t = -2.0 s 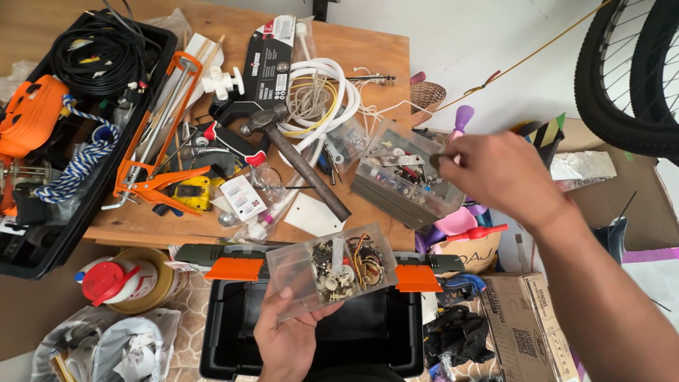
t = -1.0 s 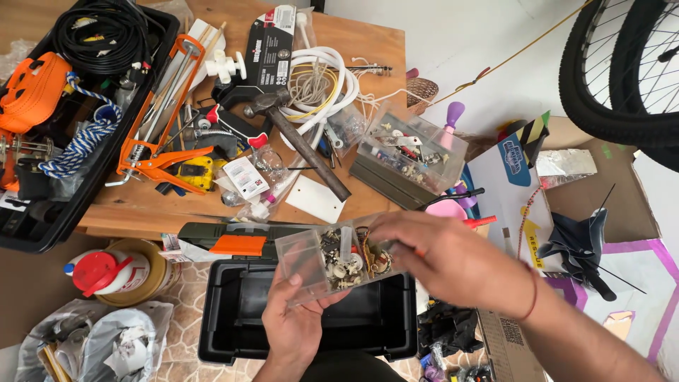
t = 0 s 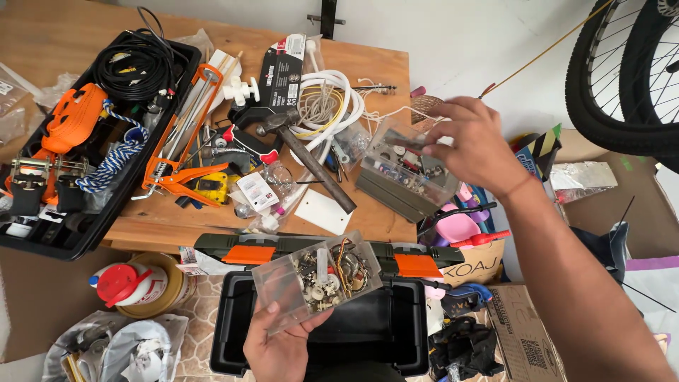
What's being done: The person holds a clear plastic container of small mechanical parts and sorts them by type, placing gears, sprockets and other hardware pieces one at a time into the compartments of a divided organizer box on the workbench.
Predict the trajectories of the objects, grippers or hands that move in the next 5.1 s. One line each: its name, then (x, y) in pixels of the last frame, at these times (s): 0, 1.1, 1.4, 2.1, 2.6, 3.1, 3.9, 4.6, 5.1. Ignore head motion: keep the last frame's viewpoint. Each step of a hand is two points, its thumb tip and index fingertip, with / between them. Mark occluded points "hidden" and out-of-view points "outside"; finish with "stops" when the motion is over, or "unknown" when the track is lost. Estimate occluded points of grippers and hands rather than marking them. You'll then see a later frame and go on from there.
clear three-compartment parts tray: (317, 278) (314, 273) (330, 266) (342, 258) (343, 259) (337, 260) (332, 262) (328, 263) (329, 269)
silver metal sprocket: hidden (385, 155) (385, 155) (385, 155) (385, 155) (385, 155) (389, 148) (400, 130) (419, 147)
left hand: (276, 306)/(281, 272) (275, 297)/(273, 262) (291, 285)/(301, 257) (308, 271)/(312, 244) (308, 274)/(313, 246) (299, 276)/(302, 252) (294, 284)/(298, 251) (289, 287)/(294, 254) (290, 293)/(294, 257)
right hand: (425, 152)/(428, 147) (443, 208)/(445, 201) (436, 159)/(431, 155) (414, 158)/(418, 158) (397, 154)/(401, 149) (387, 160)/(387, 145) (394, 164)/(377, 145) (392, 151)/(401, 141) (436, 147)/(427, 131)

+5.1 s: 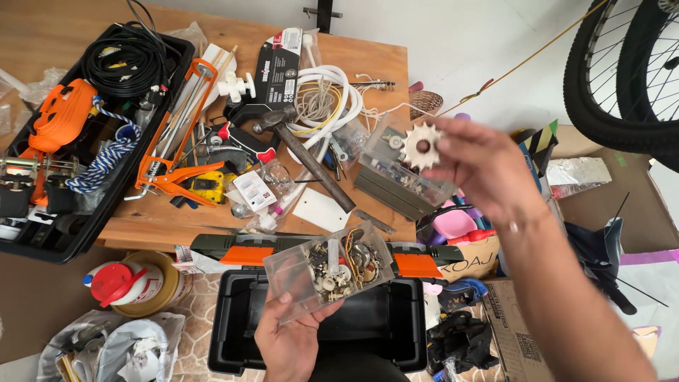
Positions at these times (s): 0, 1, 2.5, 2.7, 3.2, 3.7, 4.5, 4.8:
clear three-compartment parts tray: (329, 270) (330, 293) (325, 296) (328, 295) (337, 300) (329, 305) (327, 300) (325, 299)
silver metal sprocket: (421, 146) (427, 275) (412, 294) (423, 286) (385, 288) (371, 286) (366, 284) (439, 278)
left hand: (289, 295)/(293, 258) (283, 324)/(293, 279) (283, 326)/(294, 279) (283, 326)/(291, 278) (295, 332)/(302, 279) (284, 340)/(288, 285) (296, 340)/(290, 285) (292, 345)/(282, 285)
right hand: (438, 147)/(429, 130) (454, 293)/(413, 286) (423, 327)/(412, 335) (436, 311)/(418, 308) (401, 286)/(406, 314) (405, 277)/(400, 252) (368, 311)/(379, 293) (457, 288)/(470, 280)

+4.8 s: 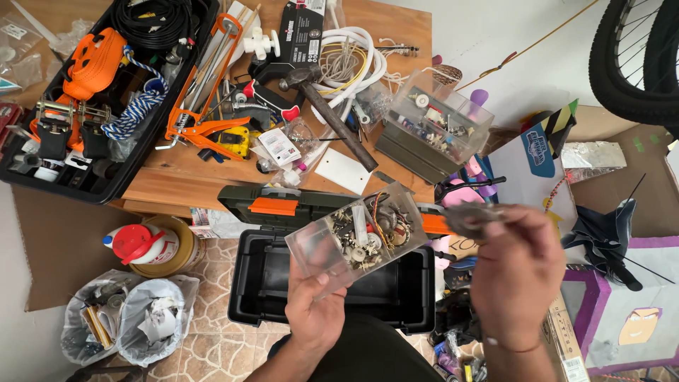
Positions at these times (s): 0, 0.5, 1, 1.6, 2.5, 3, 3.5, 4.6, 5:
clear three-compartment parts tray: (356, 239) (359, 239) (357, 240) (362, 248) (363, 246) (360, 246) (342, 230) (353, 240) (350, 240)
silver metal sprocket: (470, 218) (465, 240) hidden hidden hidden hidden hidden (401, 223) (389, 224)
left hand: (326, 277)/(315, 226) (329, 282)/(316, 228) (325, 271)/(319, 230) (327, 274)/(323, 231) (328, 272)/(327, 231) (328, 273)/(324, 230) (310, 264)/(302, 222) (323, 273)/(314, 233) (319, 272)/(312, 231)
right hand: (488, 226)/(502, 218) (480, 224)/(468, 212) (435, 255)/(426, 243) (405, 299)/(417, 263) (411, 292)/(407, 258) (414, 289)/(401, 239) (441, 247)/(442, 248) (403, 218)/(396, 199) (410, 220)/(397, 191)

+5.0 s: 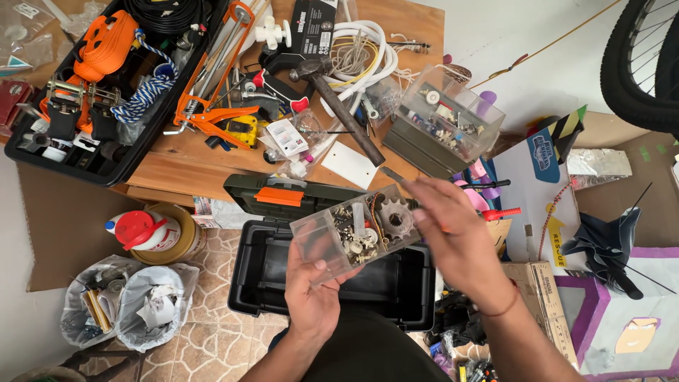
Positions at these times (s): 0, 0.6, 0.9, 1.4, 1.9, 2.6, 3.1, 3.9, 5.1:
clear three-compartment parts tray: (355, 233) (364, 236) (364, 236) (362, 240) (353, 244) (365, 246) (360, 240) (368, 245) (382, 251)
silver metal sprocket: (396, 219) (402, 228) (401, 227) (404, 229) (470, 229) (454, 216) (442, 206) hidden (354, 249)
left hand: (324, 263)/(318, 223) (326, 262)/(321, 220) (325, 263)/(321, 219) (325, 268)/(320, 223) (308, 270)/(315, 222) (336, 272)/(325, 233) (329, 264)/(319, 226) (332, 247)/(334, 226) (348, 252)/(351, 235)
right hand: (418, 214)/(406, 185) (421, 219)/(408, 198) (447, 205)/(407, 195) (415, 228)/(423, 231) (482, 218)/(473, 204) (409, 249)/(412, 224) (450, 216)/(449, 181) (378, 243)/(330, 241) (352, 274)/(348, 230)

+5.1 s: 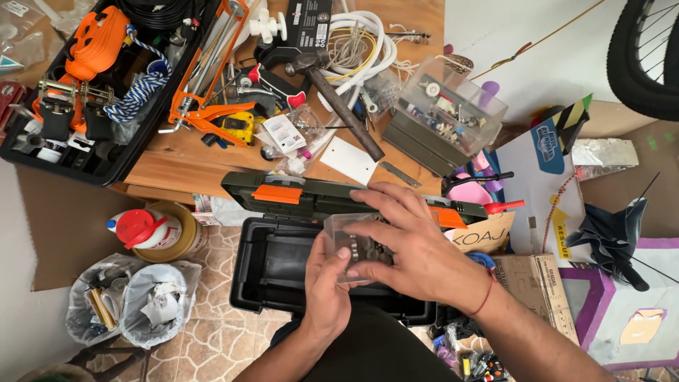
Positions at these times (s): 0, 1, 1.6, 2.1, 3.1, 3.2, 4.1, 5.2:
clear three-compartment parts tray: (382, 249) (381, 248) (386, 255) (381, 252) (387, 259) (388, 260) (392, 266) (404, 236)
silver metal sprocket: (352, 248) (338, 249) (346, 254) (344, 252) (351, 258) hidden hidden hidden
black sprocket: hidden (421, 255) (427, 262) (420, 255) (357, 261) (351, 261) (351, 266) (367, 236)
left hand: (346, 250)/(350, 233) (324, 245)/(341, 223) (330, 247)/(346, 227) (331, 246)/(346, 237) (332, 245)/(352, 235) (329, 247)/(349, 230) (345, 259)/(350, 238) (345, 220)/(369, 208)
right hand: (351, 274)/(346, 229) (465, 226)/(460, 208) (428, 278)/(430, 239) (427, 278)/(421, 235) (340, 290)/(357, 242) (332, 294)/(341, 244) (370, 247)/(349, 223) (476, 246)/(458, 227)

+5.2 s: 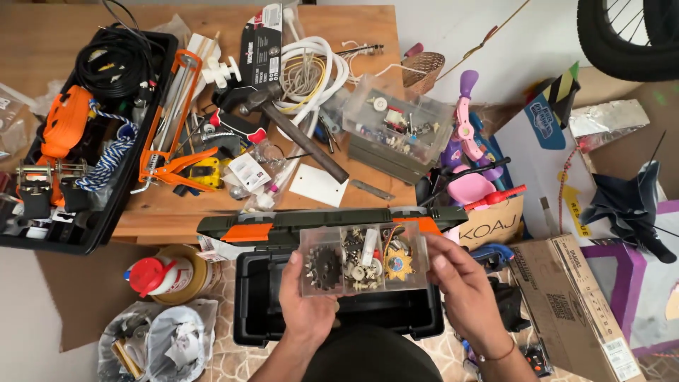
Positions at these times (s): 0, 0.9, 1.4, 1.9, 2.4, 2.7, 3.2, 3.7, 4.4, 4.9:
clear three-compartment parts tray: (363, 259) (306, 298) outside outside outside (287, 353) (362, 272) (349, 240) (363, 207) (366, 221)
clear plastic drawer of mixed colorful parts: (397, 120) (397, 120) (397, 120) (397, 120) (397, 120) (397, 120) (397, 120) (397, 120) (402, 123) (403, 144)
black sprocket: (324, 266) (273, 326) outside outside outside (252, 374) (328, 286) (315, 250) (329, 212) (333, 224)
small round metal disc: hidden hidden (323, 312) (307, 322) (276, 339) (297, 343) (390, 249) (375, 220) (392, 192) (395, 208)
left hand: (297, 255)/(324, 237) (265, 324)/(262, 298) outside outside outside (246, 370)/(252, 335) (318, 276)/(319, 251) (304, 253)/(297, 238) (312, 196)/(331, 186) (318, 208)/(334, 200)
right hand: (437, 258)/(421, 239) (373, 280)/(365, 280) (338, 310)/(328, 302) (333, 305)/(320, 304) (284, 344)/(282, 336) (298, 381)/(300, 356) (428, 267)/(432, 218) (410, 155)/(448, 69) (422, 154)/(435, 85) (434, 174)/(442, 103)

